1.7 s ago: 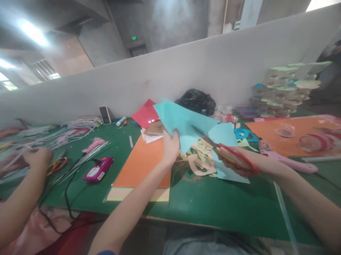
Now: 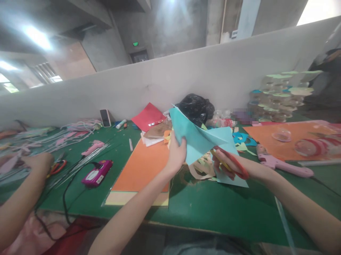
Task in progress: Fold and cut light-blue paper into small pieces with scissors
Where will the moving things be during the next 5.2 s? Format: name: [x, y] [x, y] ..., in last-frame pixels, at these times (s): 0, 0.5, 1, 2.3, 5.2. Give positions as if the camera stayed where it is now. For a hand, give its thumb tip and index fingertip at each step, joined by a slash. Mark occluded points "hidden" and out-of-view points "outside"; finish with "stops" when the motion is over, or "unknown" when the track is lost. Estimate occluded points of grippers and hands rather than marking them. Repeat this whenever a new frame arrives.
red and yellow scissors: [224, 158] [223, 157] [220, 155] hidden [229, 168]
light-blue paper sheet: [191, 137] [191, 136] [195, 136] [198, 138] [191, 137]
left hand: [183, 137]/[182, 129] [185, 137]/[183, 129] [186, 138]/[184, 131] [191, 139]/[189, 130] [188, 138]/[187, 135]

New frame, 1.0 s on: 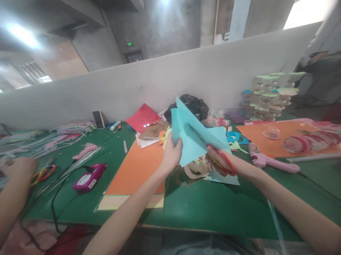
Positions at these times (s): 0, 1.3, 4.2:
red and yellow scissors: [214, 154] hidden [223, 167]

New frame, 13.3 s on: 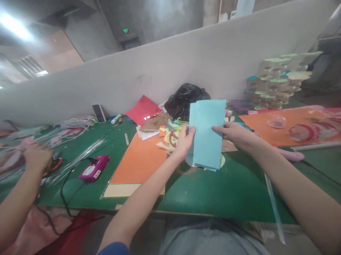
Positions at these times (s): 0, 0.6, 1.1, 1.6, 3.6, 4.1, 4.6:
light-blue paper sheet: [208, 133] [209, 135] [207, 137] [217, 143] [233, 125] [232, 123] [228, 140]
light-blue paper sheet: [192, 145] [192, 141] [196, 153] [197, 156] [206, 147] [200, 136] [194, 124]
left hand: [194, 127]/[194, 130] [193, 128]/[192, 131] [197, 128]/[197, 131] [193, 132]/[195, 133] [200, 142]/[193, 132] [191, 132]/[188, 119] [185, 125]/[179, 117]
right hand: [211, 128]/[210, 129] [212, 129]/[214, 130] [208, 133]/[213, 135] [213, 130]/[216, 132] [239, 115]/[239, 115] [238, 117]/[240, 117] unknown

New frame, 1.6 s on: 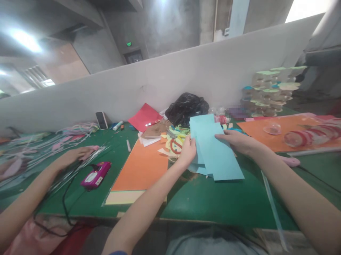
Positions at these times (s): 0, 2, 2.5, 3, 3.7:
light-blue paper sheet: [217, 149] [231, 132] [230, 130] [227, 146] [222, 167]
light-blue paper sheet: [198, 161] [206, 153] [201, 142] [195, 131] [220, 148]
left hand: [193, 138]/[196, 140] [201, 148]/[194, 138] [192, 139]/[189, 126] [186, 132]/[180, 124] [217, 155]/[214, 142]
right hand: [212, 137]/[216, 139] [237, 122]/[236, 122] [236, 124]/[237, 124] unknown

